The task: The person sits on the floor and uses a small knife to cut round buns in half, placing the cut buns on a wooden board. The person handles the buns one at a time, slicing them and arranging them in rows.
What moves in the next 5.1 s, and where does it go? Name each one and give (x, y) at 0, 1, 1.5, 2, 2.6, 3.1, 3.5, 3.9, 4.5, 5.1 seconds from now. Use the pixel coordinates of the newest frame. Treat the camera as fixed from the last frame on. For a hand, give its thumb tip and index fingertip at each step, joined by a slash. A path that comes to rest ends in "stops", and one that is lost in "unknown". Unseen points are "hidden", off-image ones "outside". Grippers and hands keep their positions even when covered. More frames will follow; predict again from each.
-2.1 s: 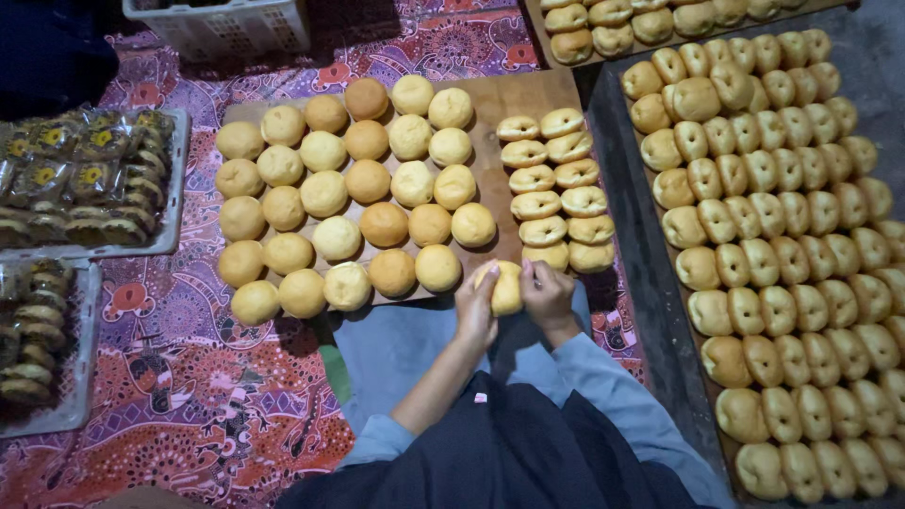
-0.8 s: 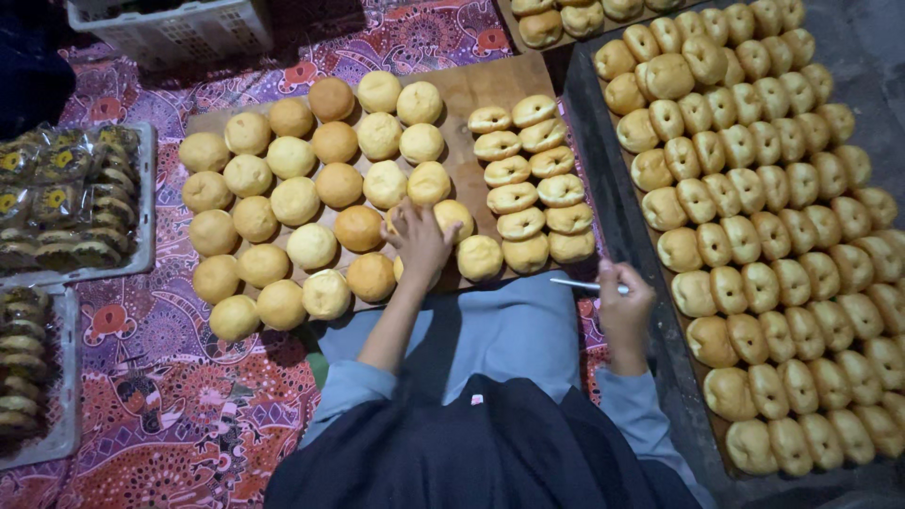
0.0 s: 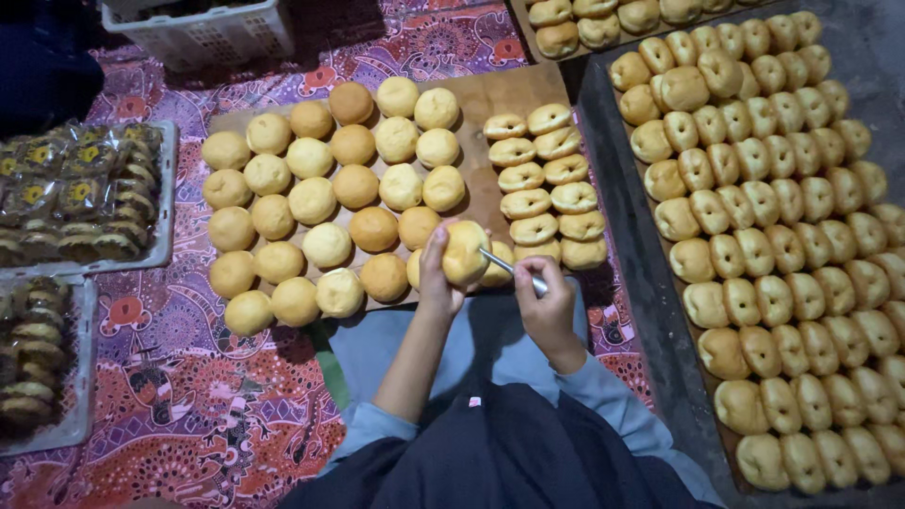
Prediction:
small knife: (511, 269) (533, 298) (526, 286) (537, 267) (577, 294) (544, 293) (513, 274) (510, 285) (528, 290) (528, 280)
round golden bun: (465, 253) (492, 291) (496, 286) (484, 249) (487, 234) stops
round golden bun: (444, 188) (444, 188) (444, 188) (444, 188) (444, 188) (465, 193) (455, 242) (467, 285) (494, 298) (501, 291)
left hand: (441, 231)/(456, 223) (491, 268)/(496, 260) (489, 265)/(494, 257) (488, 268)/(492, 228) (475, 205)/(467, 196) (478, 200)/(458, 175) (423, 226)/(445, 218) (470, 266)/(477, 257) (493, 272)/(501, 268) (494, 270)/(501, 265)
right hand: (519, 267)/(521, 269) (522, 279)/(520, 282) (514, 266)/(517, 272) (553, 248)/(553, 250) (592, 274)/(587, 288) (560, 274)/(557, 285) (525, 264)/(526, 268) (515, 267)/(519, 276) (514, 272)/(519, 281) (515, 262)/(520, 274)

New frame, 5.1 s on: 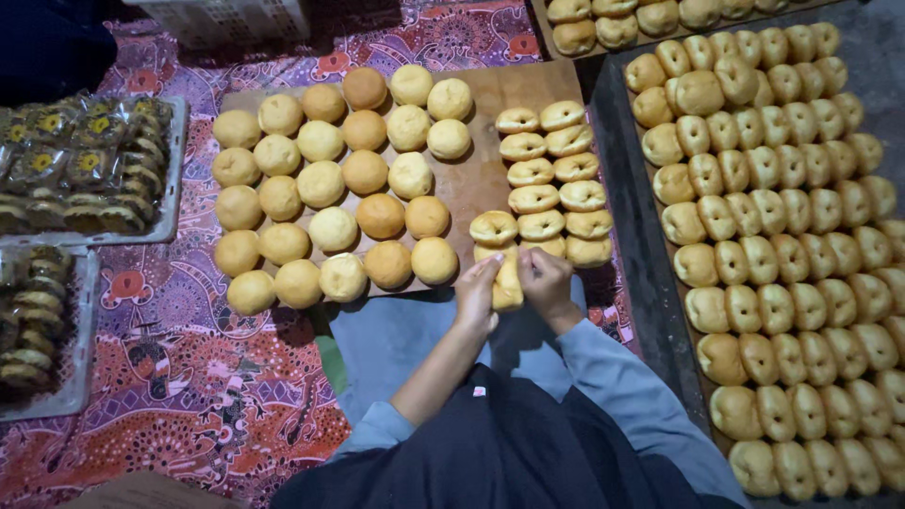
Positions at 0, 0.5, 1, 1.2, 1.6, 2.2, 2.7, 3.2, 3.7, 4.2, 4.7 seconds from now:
small knife: (533, 269) (573, 235) (612, 251) (614, 258) (578, 253) (519, 239) (515, 267) (510, 263) (517, 256) (603, 252) (616, 267)
round golden bun: (505, 280) (485, 215) (491, 192) stops
round pale yellow bun: (448, 139) (448, 139) (448, 139) (448, 139) (472, 141) (469, 232) (475, 259) (478, 267) (480, 260) (489, 167) (486, 164)
left hand: (500, 258)/(506, 254) (495, 233)/(496, 191) (488, 193)/(499, 170) (451, 135)/(440, 126) (481, 142)/(457, 117) (452, 209)/(465, 201) (481, 237)/(488, 230) (469, 243)/(480, 239) (489, 251)/(483, 233) (487, 181)/(499, 146) (485, 145)/(489, 123)
right hand: (522, 250)/(526, 262) (596, 214)/(594, 222) (632, 234)/(623, 251) (634, 242)/(626, 258) (597, 235)/(592, 247) (529, 232)/(529, 239) (519, 245)/(516, 259) (495, 248)/(494, 254) (506, 237)/(507, 242) (630, 238)/(618, 253) (639, 254)/(626, 269)

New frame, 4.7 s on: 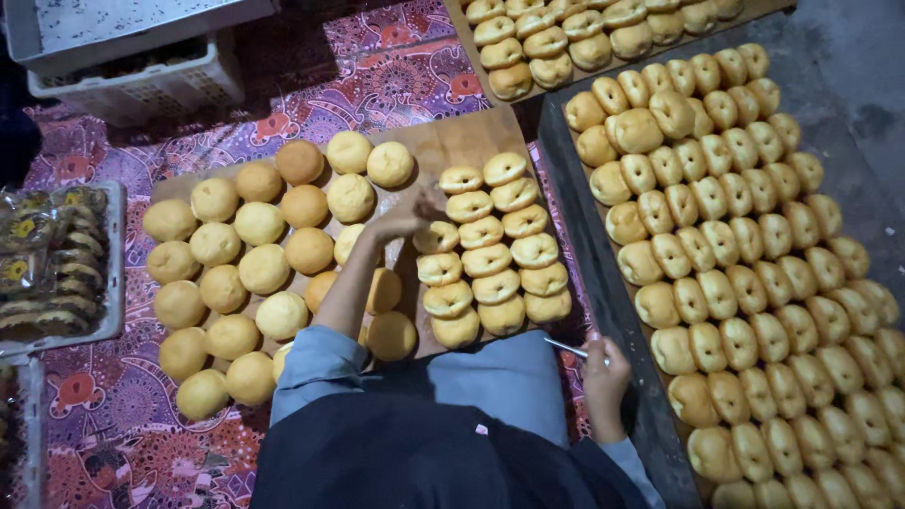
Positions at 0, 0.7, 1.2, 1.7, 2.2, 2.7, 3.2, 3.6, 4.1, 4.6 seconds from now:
small knife: (573, 349) (532, 334) (403, 373) (412, 401) (415, 399) (429, 400) (474, 354) (510, 316) (549, 336) (498, 367)
round pale yellow bun: (390, 164) (416, 201) (370, 343) (381, 386) (385, 395) (403, 399) (428, 382) (435, 282) (431, 214) (422, 219)
left hand: (429, 227)/(432, 202) (410, 197)/(393, 185) (336, 353)/(351, 326) (370, 386)/(374, 363) (372, 389)/(379, 375) (397, 390)/(400, 371) (433, 379)/(427, 351) (437, 309)/(431, 263) (421, 227)/(436, 203) (367, 327)/(352, 327)
right hand: (594, 336)/(583, 351) (557, 327)/(546, 336) (414, 374)/(416, 371) (392, 393)/(401, 396) (393, 384)/(409, 394) (412, 385)/(423, 396) (441, 354)/(449, 364) (526, 299)/(528, 305) (569, 319)/(566, 333) (514, 347)/(514, 354)

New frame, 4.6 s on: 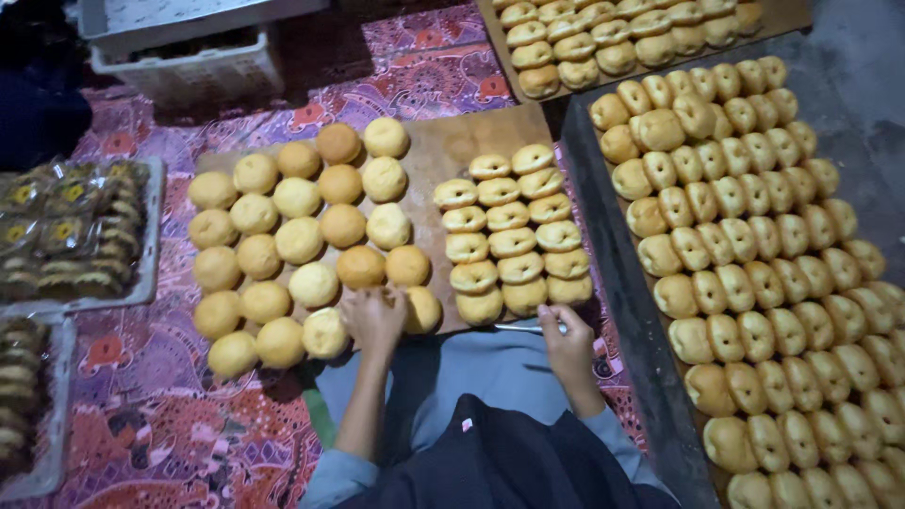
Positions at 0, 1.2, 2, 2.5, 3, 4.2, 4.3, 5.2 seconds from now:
small knife: (527, 328) (467, 354) (483, 360) (480, 345) (469, 353) (382, 315) (400, 321) (563, 376)
round golden bun: (419, 308) (419, 337) (450, 361) (451, 363) (448, 370) (368, 331) (371, 337) (431, 315)
left hand: (401, 290)/(386, 289) (411, 335)/(411, 311) (450, 339)/(455, 328) (447, 342)/(452, 339) (433, 341)/(445, 343) (358, 307)/(370, 304) (362, 310)/(373, 308) (431, 333)/(434, 303)
right hand: (544, 308)/(542, 317) (477, 348)/(483, 353) (470, 342)/(474, 352) (461, 335)/(464, 352) (452, 342)/(457, 351) (365, 308)/(374, 319) (370, 314)/(382, 325) (578, 360)/(579, 370)

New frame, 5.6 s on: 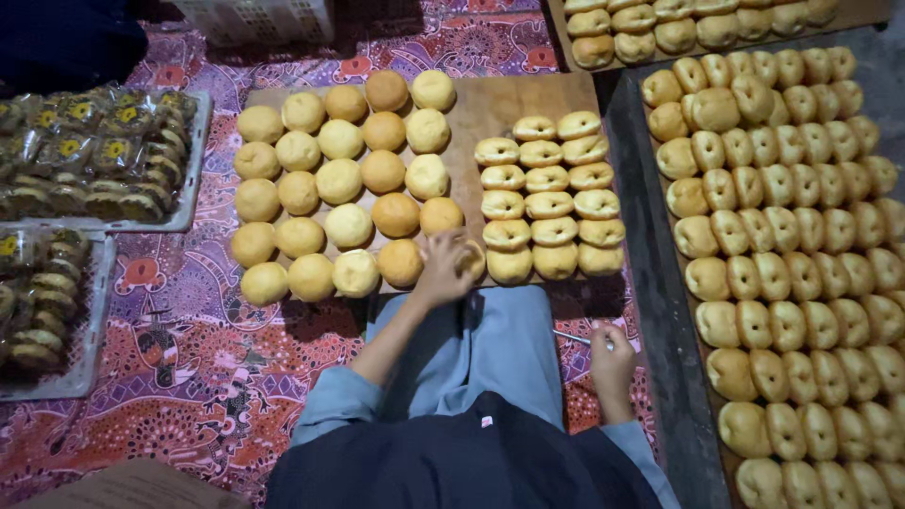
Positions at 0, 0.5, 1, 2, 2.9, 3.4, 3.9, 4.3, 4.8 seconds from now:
small knife: (581, 339) (511, 287) (467, 275) (493, 295) (536, 300) (535, 327) (503, 342) (502, 326) (494, 335)
round golden-brown bun: (441, 216) (449, 224) (426, 271) (464, 310) (465, 237) (460, 231) stops
left hand: (465, 269)/(468, 246) (452, 237)/(438, 212) (398, 253)/(414, 245) (460, 286)/(468, 285) (463, 259)/(475, 224) (488, 245)/(478, 211) (628, 435)/(637, 421) (523, 437)/(536, 426) (533, 460)/(540, 449)
right hand: (598, 328)/(596, 331) (526, 275)/(525, 281) (479, 274)/(479, 277) (483, 283)/(484, 288) (541, 279)/(543, 289) (545, 311)/(548, 322) (492, 322)/(508, 332) (494, 312)/(508, 328) (492, 310)/(503, 326)

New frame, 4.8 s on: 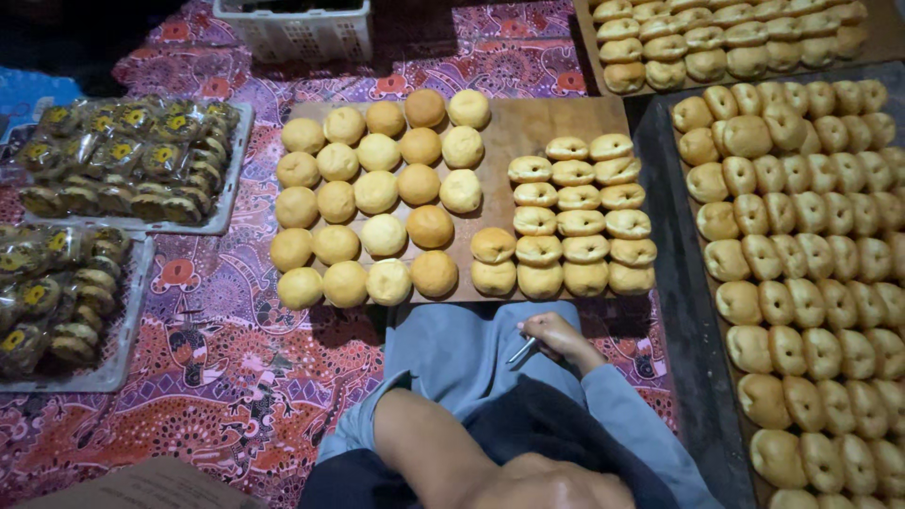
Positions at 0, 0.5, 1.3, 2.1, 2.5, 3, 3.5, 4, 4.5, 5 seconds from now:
small knife: (522, 351) (523, 350) (521, 349) (503, 289) (516, 307) (527, 311) (533, 311) (530, 303) (567, 292) (630, 304)
round pale yellow bun: (461, 191) (461, 191) (473, 190) (455, 281) (478, 311) (494, 314) (497, 322) (500, 321) (501, 265) (500, 215)
left hand: (589, 476)/(597, 465) (711, 399)/(722, 371) (481, 207)/(456, 179) (436, 263)/(447, 243) (489, 294)/(491, 276) (488, 290)/(495, 280) (501, 293)/(506, 286) (487, 290)/(498, 287) (503, 292)/(499, 240) (497, 226)/(509, 204)
right hand: (521, 326)/(532, 343) (521, 325)/(534, 340) (521, 321)/(532, 337) (514, 287)/(517, 290) (506, 295)/(509, 301) (529, 292)/(528, 300) (516, 292)/(520, 302) (513, 291)/(518, 303) (586, 274)/(585, 280) (654, 288)/(645, 301)

